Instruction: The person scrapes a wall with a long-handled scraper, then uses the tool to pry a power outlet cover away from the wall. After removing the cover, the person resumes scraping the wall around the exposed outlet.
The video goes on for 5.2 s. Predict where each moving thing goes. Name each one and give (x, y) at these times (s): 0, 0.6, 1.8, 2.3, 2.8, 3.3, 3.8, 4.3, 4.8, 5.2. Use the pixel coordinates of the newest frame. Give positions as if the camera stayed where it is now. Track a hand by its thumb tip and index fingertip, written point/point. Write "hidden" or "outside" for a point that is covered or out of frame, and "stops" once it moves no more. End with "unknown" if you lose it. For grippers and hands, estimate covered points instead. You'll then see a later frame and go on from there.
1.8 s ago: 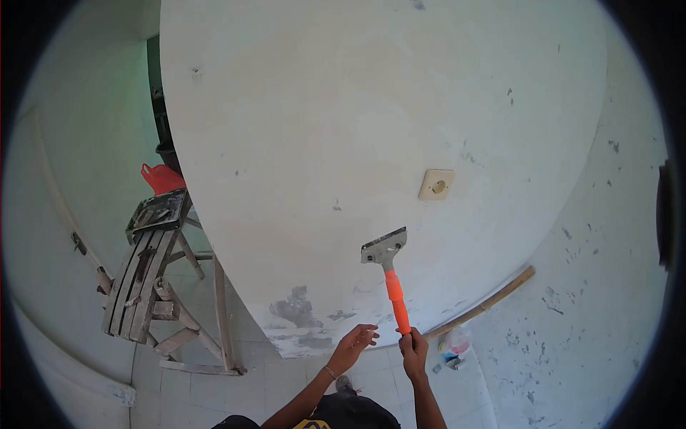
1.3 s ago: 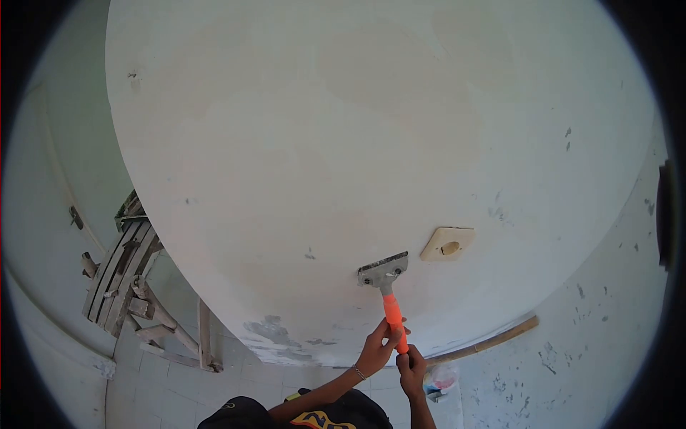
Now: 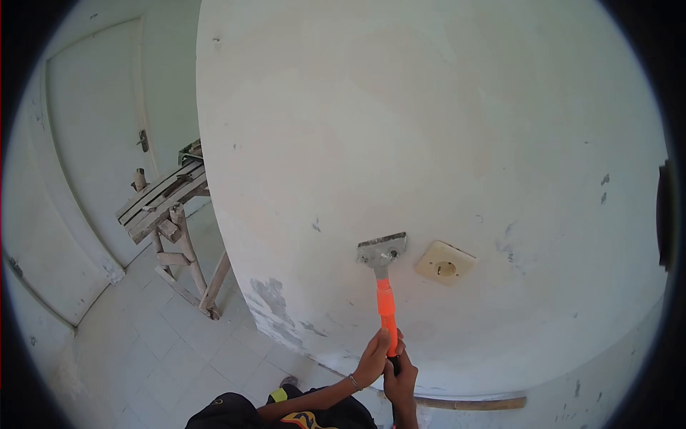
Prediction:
long-handled orange and black scraper: (389, 326) (387, 316) (374, 303) (371, 306) (363, 285) (348, 264) (345, 252) (346, 261) (329, 244) (334, 253)
left hand: (385, 329)/(401, 337) (383, 322)/(402, 331) (369, 306)/(386, 318) (366, 306)/(382, 320) (353, 286)/(373, 304) (337, 261)/(358, 281) (332, 251)/(357, 270) (352, 290)/(362, 296) (336, 274)/(346, 280) (337, 278)/(347, 284)
right hand: (386, 360)/(391, 346) (385, 353)/(388, 346) (374, 340)/(378, 328) (369, 340)/(375, 326) (366, 356)/(355, 353) (352, 345)/(343, 341) (354, 338)/(343, 333) (357, 338)/(351, 336) (343, 327)/(335, 327) (347, 339)/(339, 336)

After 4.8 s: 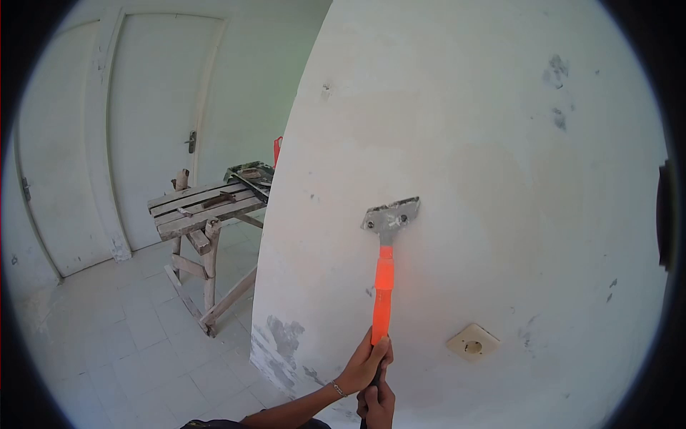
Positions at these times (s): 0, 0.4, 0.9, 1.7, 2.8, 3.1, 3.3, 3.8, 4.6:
long-handled orange and black scraper: (382, 310) (382, 318) (390, 293) (388, 273) (388, 250) (390, 254) (391, 243) (387, 235) (377, 237)
left hand: (386, 337)/(391, 343) (384, 341)/(388, 347) (391, 316)/(395, 327) (388, 294)/(392, 307) (390, 273)/(393, 287) (392, 278)/(397, 286) (393, 267)/(396, 281) (391, 254)/(396, 266) (380, 256)/(384, 269)
right hand: (374, 383)/(363, 382) (372, 394)/(361, 389) (368, 412)/(355, 408) (358, 406)/(343, 404) (361, 390)/(347, 388) (361, 393)/(346, 389) (364, 388)/(348, 385) (364, 381)/(347, 380) (363, 376)/(347, 374)

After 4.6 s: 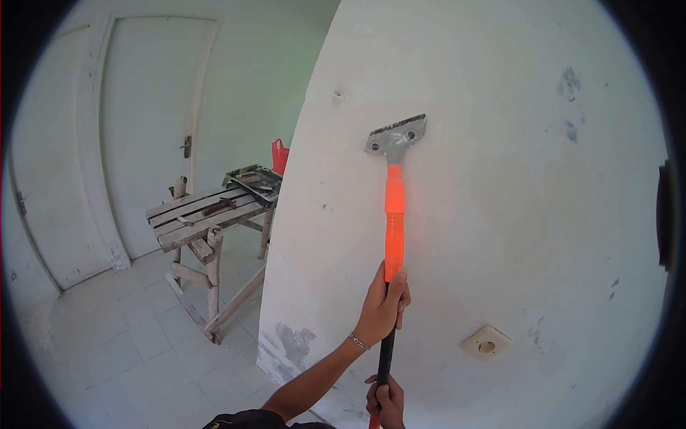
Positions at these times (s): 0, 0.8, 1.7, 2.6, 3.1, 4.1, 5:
long-handled orange and black scraper: (394, 248) (385, 261) (370, 281) (351, 268) (342, 260) (318, 221) (338, 273)
left hand: (402, 269)/(404, 280) (393, 280)/(397, 289) (376, 299)/(379, 309) (354, 278)/(361, 283) (345, 275)/(352, 280) (319, 234)/(328, 247) (338, 284)/(343, 291)
right hand: (386, 383)/(368, 381) (383, 388)/(368, 386) (364, 394)/(352, 391) (347, 381)/(337, 379) (343, 375)/(332, 375) (321, 352)/(313, 353) (335, 382)/(324, 380)

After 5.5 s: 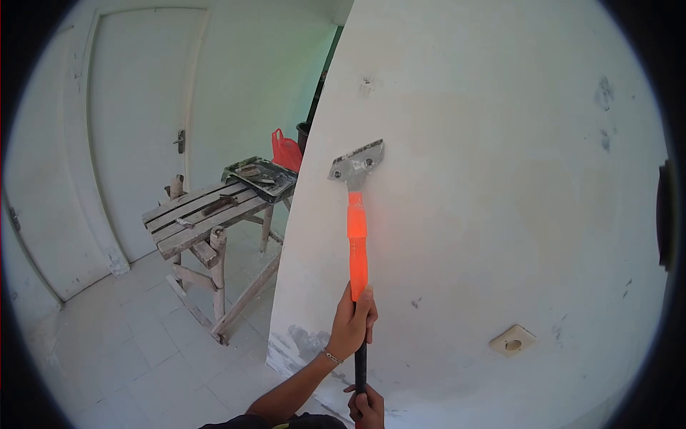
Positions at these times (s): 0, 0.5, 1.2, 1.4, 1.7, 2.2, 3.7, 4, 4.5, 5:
long-handled orange and black scraper: (358, 268) (355, 250) (356, 258) (348, 225) (353, 240) (353, 243) (358, 241) (371, 274) (358, 242) (346, 237)
left hand: (368, 288)/(374, 291) (365, 271)/(370, 285) (367, 277)/(372, 290) (354, 246)/(363, 261) (362, 261)/(368, 271) (363, 263)/(369, 271) (368, 264)/(373, 275) (381, 294)/(382, 299) (367, 263)/(373, 271) (352, 257)/(363, 267)
right hand: (359, 391)/(345, 388) (359, 385)/(346, 383) (359, 386)/(346, 382) (347, 371)/(337, 369) (353, 379)/(340, 375) (354, 380)/(341, 376) (360, 374)/(345, 371) (363, 390)/(350, 387) (354, 375)/(342, 373) (347, 371)/(336, 368)

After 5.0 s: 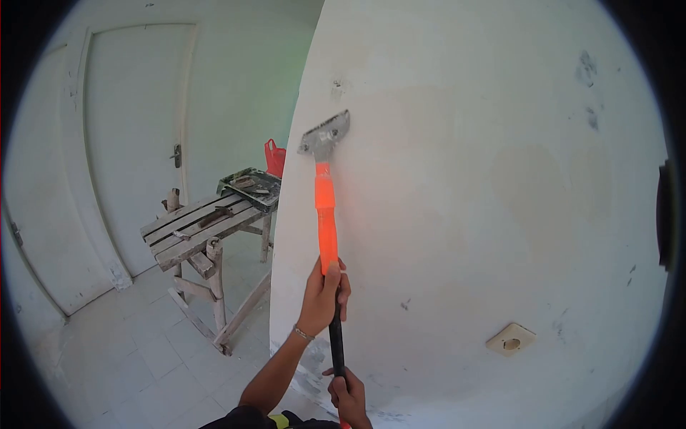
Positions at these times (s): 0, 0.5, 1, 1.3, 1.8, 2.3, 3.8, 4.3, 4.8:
long-handled orange and black scraper: (328, 241) (363, 298) (361, 281) (361, 262) (400, 249) (407, 294) (401, 216) (399, 184) (406, 191)
left hand: (331, 260)/(345, 270) (377, 318)/(378, 319) (373, 304)/(374, 307) (374, 286)/(377, 290) (416, 281)/(414, 283) (425, 319)/(423, 320) (417, 239)/(421, 248) (410, 204)/(403, 201) (447, 287)/(453, 242)
right hand: (336, 375)/(327, 373) (373, 402)/(359, 401) (357, 398)/(344, 396) (363, 388)/(348, 386) (388, 388)/(367, 385) (393, 416)/(377, 411) (392, 380)/(375, 375) (403, 401)/(387, 382) (416, 399)/(400, 381)

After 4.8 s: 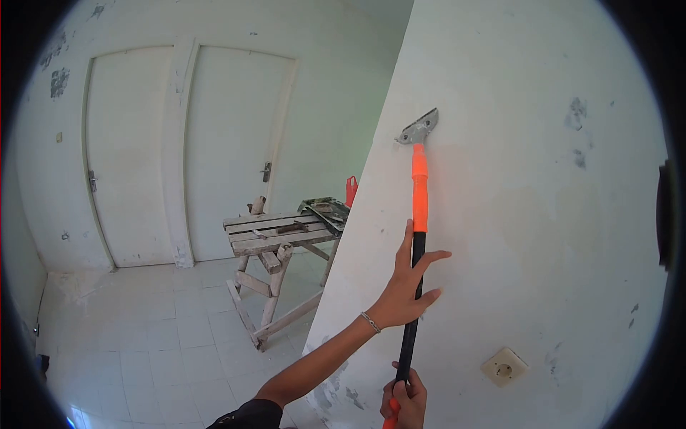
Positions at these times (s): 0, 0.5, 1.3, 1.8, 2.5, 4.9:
long-handled orange and black scraper: (420, 210) (417, 173) (391, 163) (388, 179) (438, 210) hidden
left hand: (440, 282)/(447, 248) (424, 257)/(450, 221) (391, 242)/(416, 212) (386, 250)/(413, 224) (453, 298)/(468, 261) unknown
right hand: (399, 375)/(394, 361) (403, 346)/(399, 336) (360, 333)/(359, 322) (356, 340)/(358, 329) (427, 387)/(417, 376) unknown

